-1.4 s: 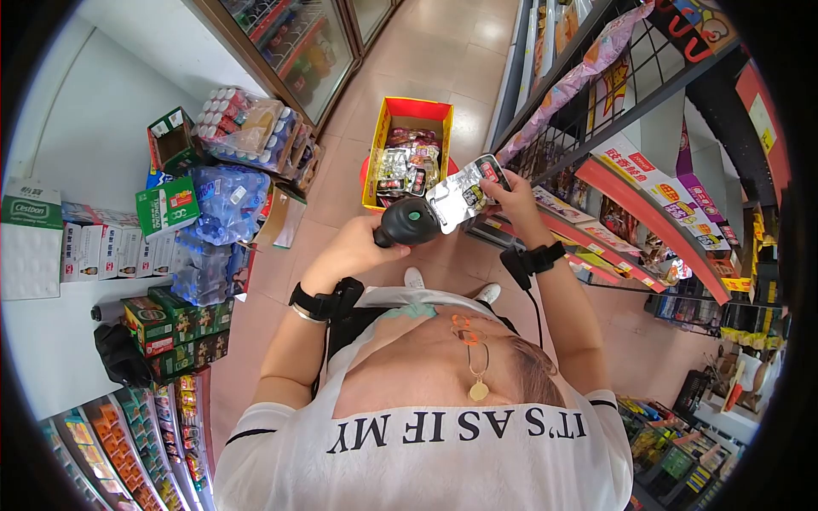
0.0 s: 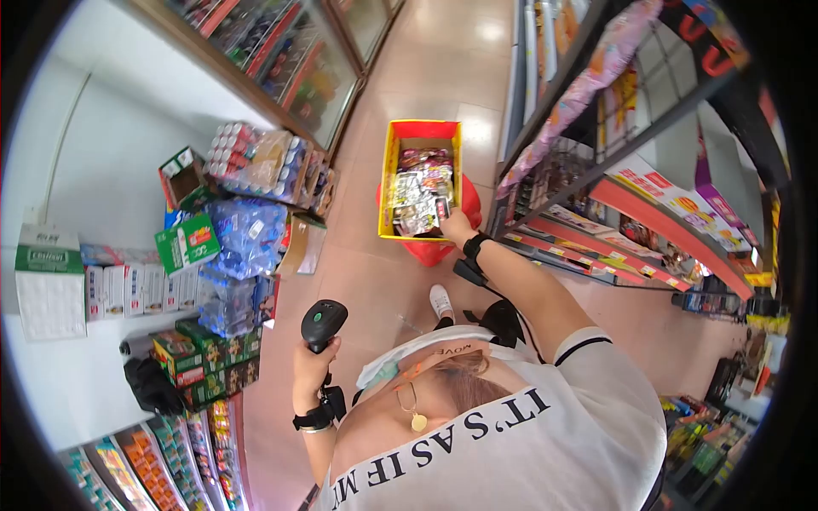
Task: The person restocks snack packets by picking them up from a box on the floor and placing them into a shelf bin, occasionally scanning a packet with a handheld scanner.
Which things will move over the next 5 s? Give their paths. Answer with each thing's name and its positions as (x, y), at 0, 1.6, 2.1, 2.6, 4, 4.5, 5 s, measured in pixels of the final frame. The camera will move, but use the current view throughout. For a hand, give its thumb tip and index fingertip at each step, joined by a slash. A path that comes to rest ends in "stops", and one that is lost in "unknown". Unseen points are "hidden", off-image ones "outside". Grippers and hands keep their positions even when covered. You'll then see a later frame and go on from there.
black handheld barcode scanner: (322, 323) (614, 286) (594, 279) (586, 283) (629, 286) (644, 302) (627, 308)
silver and black snack packet: hidden (718, 194) hidden hidden (712, 292) (645, 283) (623, 280)
left hand: (338, 339)/(335, 341) (616, 311)/(602, 300) (597, 304)/(579, 299) (590, 306)/(576, 298) (631, 312)/(622, 301) (641, 331)/(636, 305) (625, 337)/(618, 314)

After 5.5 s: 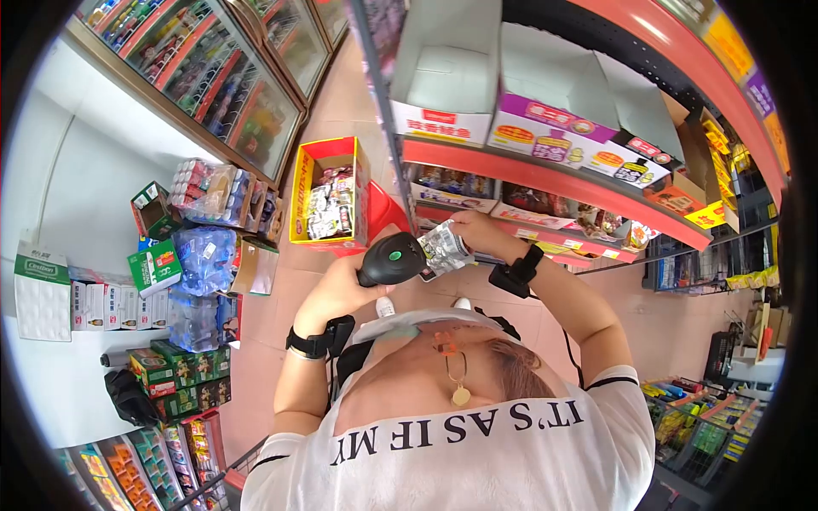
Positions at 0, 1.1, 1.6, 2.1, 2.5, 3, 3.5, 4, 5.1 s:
black handheld barcode scanner: (391, 259) (229, 325) (273, 255) (340, 232) (353, 244) (375, 252) (377, 249) (436, 264) (506, 268)
silver and black snack packet: (444, 249) (327, 215) hidden hidden hidden hidden hidden hidden hidden
clear and orange snack packet: hidden hidden hidden hidden hidden hidden hidden (670, 142) (680, 240)
left hand: (391, 290)/(386, 269) (238, 339)/(235, 340) (272, 275)/(270, 273) (331, 254)/(329, 246) (350, 265)/(346, 256) (373, 276)/(371, 266) (377, 274)/(373, 262) (436, 290)/(426, 277) (501, 294)/(492, 284)
right hand: (450, 226)/(446, 235) (339, 210)/(332, 212) (378, 218)/(378, 213) (629, 120)/(628, 112) (627, 130)/(636, 145) (616, 148)/(617, 157) (694, 133)/(695, 123) (672, 165)/(680, 157) (683, 269)/(681, 262)

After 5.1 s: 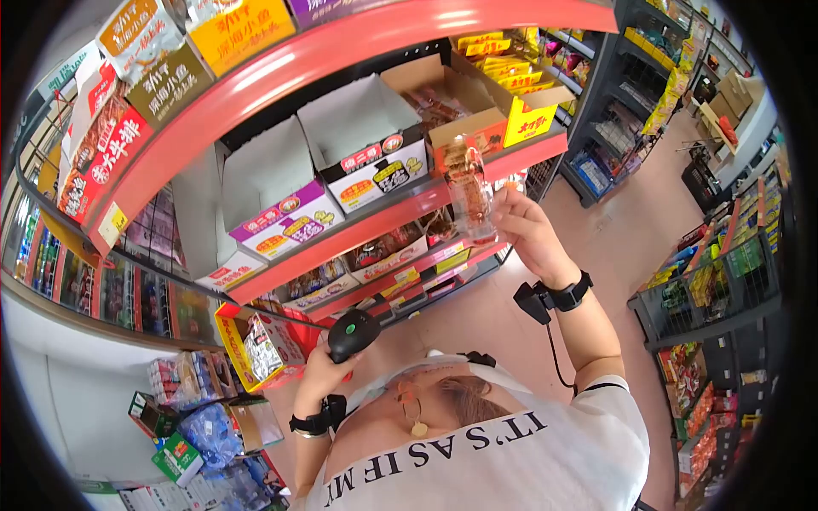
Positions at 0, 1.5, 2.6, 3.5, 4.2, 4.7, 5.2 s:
black handheld barcode scanner: (353, 333) (261, 410) (230, 428) (347, 335) (356, 337) (336, 342) (331, 375)
clear and orange snack packet: (469, 190) (318, 358) hidden hidden hidden hidden hidden
clear and orange snack packet: hidden hidden hidden (431, 103) (455, 71) (391, 272) (346, 314)
left hand: (359, 357)/(353, 352) (275, 425)/(271, 422) (240, 442)/(240, 442) (354, 356)/(348, 351) (369, 356)/(359, 355) (357, 359)/(345, 352) (352, 389)/(340, 385)
right hand: (497, 212)/(493, 206) (317, 360)/(319, 358) (310, 363)/(313, 361) (449, 104)/(447, 88) (460, 88)/(457, 63) (421, 263)/(400, 270) (366, 306)/(354, 314)

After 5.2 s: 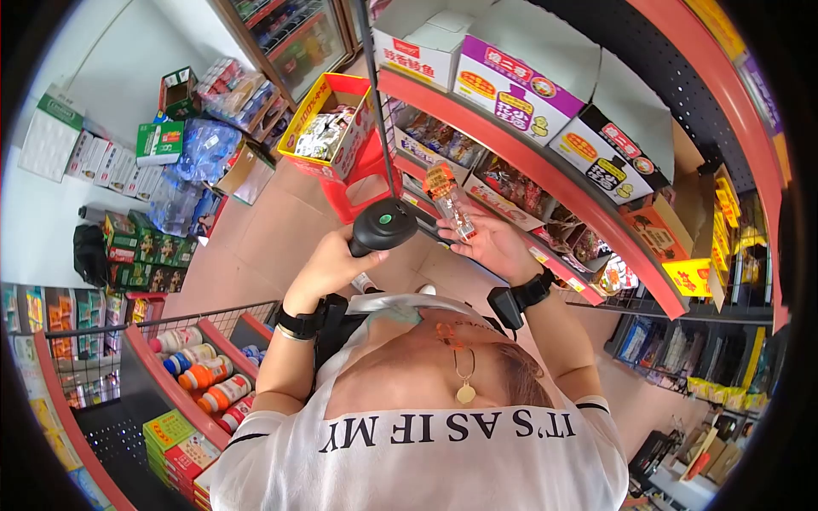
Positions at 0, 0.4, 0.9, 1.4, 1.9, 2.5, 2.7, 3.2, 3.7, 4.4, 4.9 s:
black handheld barcode scanner: (383, 226) (389, 234) (381, 225) (279, 174) (205, 200) (226, 174) (264, 156) (373, 154) (411, 181) (410, 213) (412, 210)
clear and orange snack packet: (449, 201) (417, 193) (403, 190) (353, 161) (333, 134) hidden hidden hidden hidden hidden hidden
clear and orange snack packet: hidden hidden hidden hidden hidden hidden hidden hidden (662, 181) (675, 189) (597, 227)
left hand: (386, 257)/(376, 241) (387, 266)/(377, 252) (380, 256)/(371, 243) (279, 197)/(277, 188) (208, 216)/(206, 218) (225, 193)/(222, 194) (258, 176)/(257, 175) (361, 178)/(364, 169) (411, 210)/(404, 200) (411, 243)/(404, 232) (411, 241)/(404, 226)
right hand: (472, 216)/(454, 208) (443, 205)/(425, 198) (426, 195)/(408, 191) (362, 157)/(357, 161) (332, 125)/(336, 129) (346, 159)/(347, 159) (392, 161)/(394, 160) (670, 206)/(667, 194) (653, 193)/(660, 176) (678, 179)/(686, 178) (599, 243)/(594, 210)

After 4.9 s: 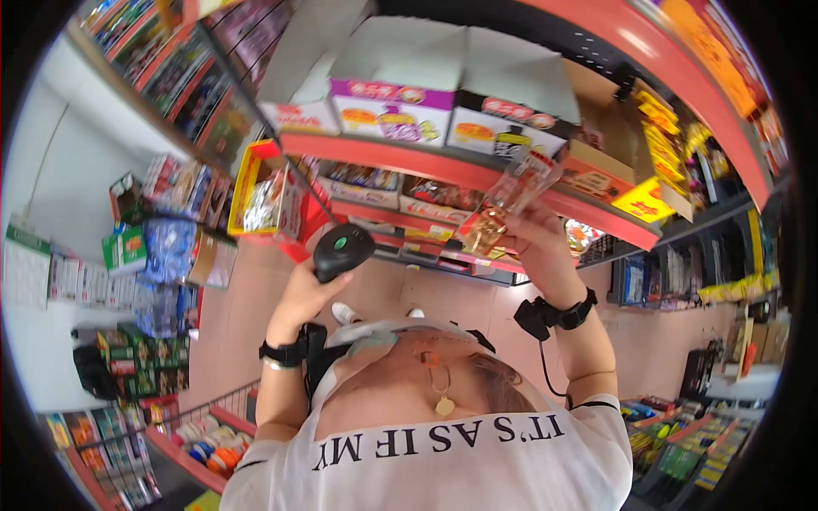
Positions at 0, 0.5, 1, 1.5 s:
black handheld barcode scanner: (343, 250) (273, 271) (223, 257) (198, 248)
clear and orange snack packet: (507, 202) (345, 247) (272, 244) (237, 238)
left hand: (350, 279)/(342, 267) (286, 297)/(279, 287) (231, 276)/(231, 268) (202, 266)/(204, 261)
right hand: (513, 216)/(500, 187) (351, 262)/(352, 256) (280, 257)/(282, 251) (243, 250)/(243, 245)

